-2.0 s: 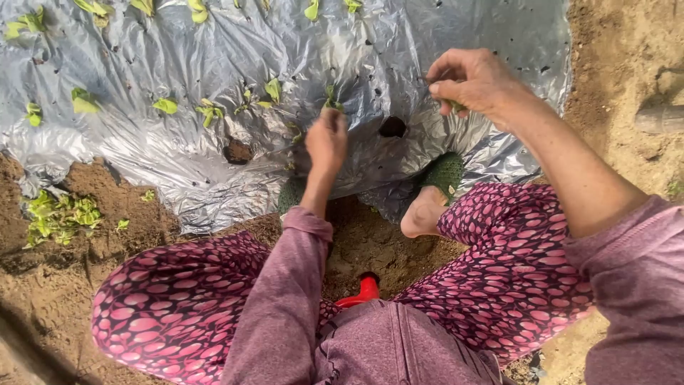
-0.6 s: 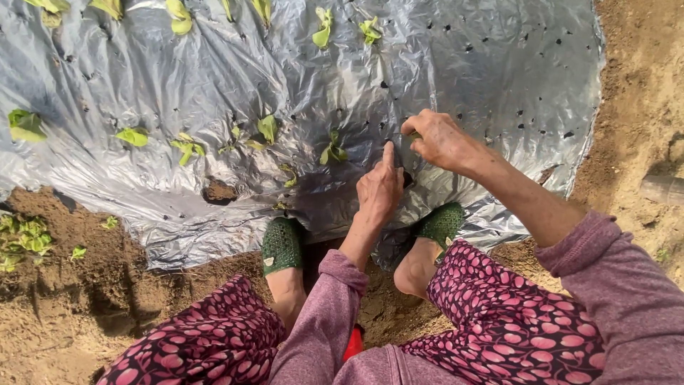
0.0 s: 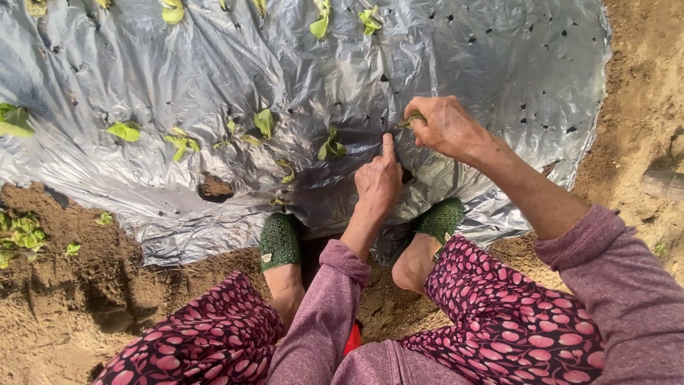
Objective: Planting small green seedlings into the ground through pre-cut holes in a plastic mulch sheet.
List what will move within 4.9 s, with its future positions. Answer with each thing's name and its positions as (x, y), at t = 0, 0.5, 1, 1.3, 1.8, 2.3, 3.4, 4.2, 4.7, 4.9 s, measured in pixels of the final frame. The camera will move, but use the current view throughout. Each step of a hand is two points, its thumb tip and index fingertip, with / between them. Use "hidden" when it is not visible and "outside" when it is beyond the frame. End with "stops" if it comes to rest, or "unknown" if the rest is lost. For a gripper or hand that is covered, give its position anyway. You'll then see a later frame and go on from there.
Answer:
small green seedling: (414, 117) (415, 113) (415, 113) (416, 112) (414, 114) (397, 112) (400, 125) (393, 132) (389, 136) (389, 137)
left hand: (398, 168)/(386, 135) (392, 165)/(385, 133) (393, 165)/(385, 139) (396, 164)/(386, 144) (395, 164)/(386, 144) (393, 165)/(383, 140) (374, 151)/(372, 154) (376, 152)/(373, 155) (378, 151)/(375, 139) (381, 151)/(375, 138)
right hand: (416, 123)/(407, 120) (414, 120)/(406, 119) (416, 118)/(408, 117) (415, 116)/(407, 115) (414, 116)/(407, 116) (401, 107)/(393, 105) (400, 132)/(394, 136) (391, 140)/(397, 139) (412, 138)/(410, 134) (417, 138)/(419, 136)

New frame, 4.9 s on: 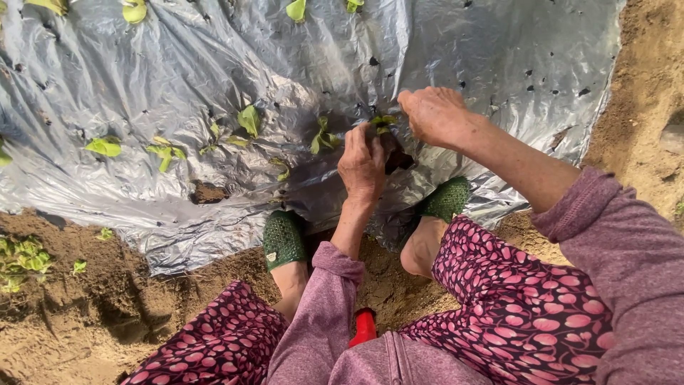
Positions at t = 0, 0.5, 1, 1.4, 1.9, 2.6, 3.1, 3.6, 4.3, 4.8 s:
small green seedling: (383, 122) (387, 119) (388, 120) (390, 120) (393, 121) stops
left hand: (376, 138)/(368, 125) (377, 138)/(372, 125) (387, 131)/(373, 128) (387, 132)/(375, 114) (384, 136)/(380, 120) (382, 136)/(379, 120) (384, 134)/(379, 120) (384, 133)/(379, 119) (381, 138)/(371, 124) (386, 152)/(378, 127)
right hand: (413, 120)/(415, 117) (402, 130)/(408, 124) (399, 134)/(405, 122) (399, 105)/(410, 105) (379, 108)/(410, 103) (367, 112)/(408, 98) (401, 118)/(420, 106) (404, 118)/(417, 107) (400, 120)/(414, 102) (398, 121)/(410, 101)

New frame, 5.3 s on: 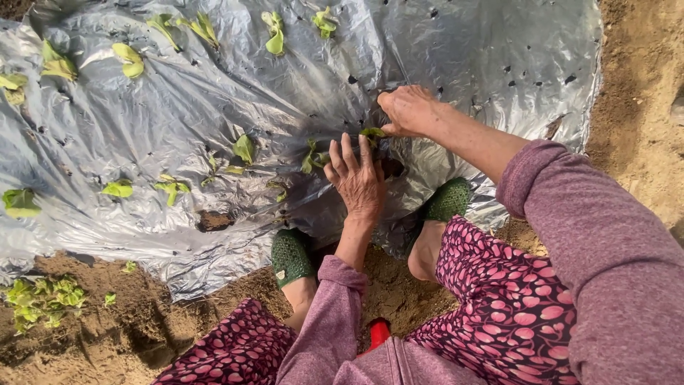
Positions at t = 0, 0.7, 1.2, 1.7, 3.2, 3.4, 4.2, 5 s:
left hand: (376, 159)/(360, 135) (375, 150)/(366, 127) (378, 151)/(371, 133) (375, 153)/(370, 132) (371, 155)/(363, 125) (371, 155)/(363, 124) (370, 152)/(363, 132) (361, 145)/(358, 140)
right hand: (382, 130)/(392, 112) (374, 120)/(393, 114) (365, 124)/(392, 117) (372, 113)/(397, 108) (388, 134)/(399, 127) (383, 136)/(398, 126) (385, 136)/(400, 127) (366, 111)/(363, 124)

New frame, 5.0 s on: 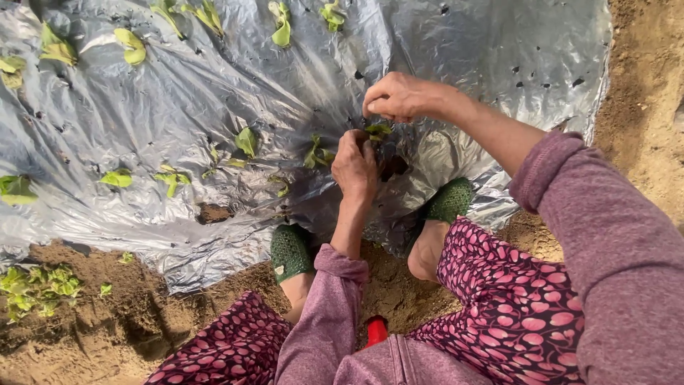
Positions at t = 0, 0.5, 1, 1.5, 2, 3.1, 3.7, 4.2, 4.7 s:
right hand: (373, 108)/(369, 121) (370, 106)/(367, 116) (382, 116)/(378, 124) (381, 118)/(383, 129) (384, 125)/(389, 136) (369, 113)/(366, 123) (377, 116)/(377, 125) (375, 126)/(377, 132) (388, 126)/(389, 133)

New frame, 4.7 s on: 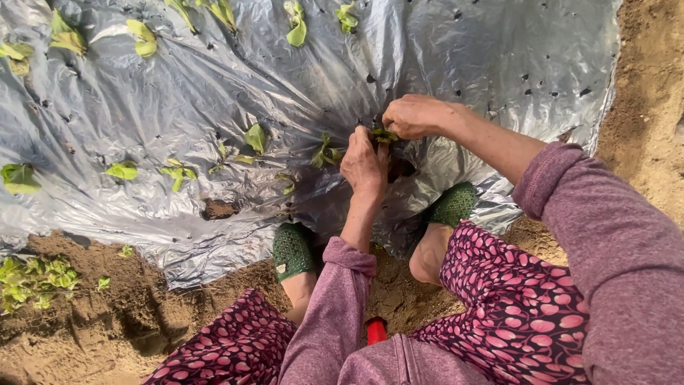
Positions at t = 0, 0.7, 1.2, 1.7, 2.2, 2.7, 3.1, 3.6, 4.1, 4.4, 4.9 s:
right hand: (395, 128)/(396, 135) (389, 115)/(383, 125) (384, 122)/(378, 128) (388, 117)/(385, 127) (385, 122)/(383, 128) (379, 123)/(369, 127) (383, 115)/(378, 123) (388, 122)/(384, 131) (385, 126)/(381, 134) (387, 117)/(386, 127) (385, 125)/(387, 134)

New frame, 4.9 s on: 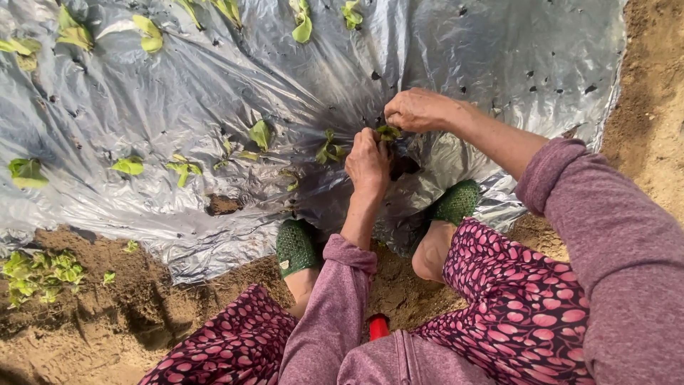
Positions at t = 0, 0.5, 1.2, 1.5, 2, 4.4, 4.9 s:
left hand: (382, 142)/(376, 141) (382, 142)/(376, 142) (382, 149)/(374, 146) (391, 185)/(389, 183) (313, 234)/(320, 232) (85, 270)/(81, 273) (36, 334)/(55, 309)
right hand: (389, 121)/(391, 130) (389, 115)/(391, 124) (406, 102)/(406, 110) (422, 132)/(427, 141) (445, 190)/(433, 171) unknown

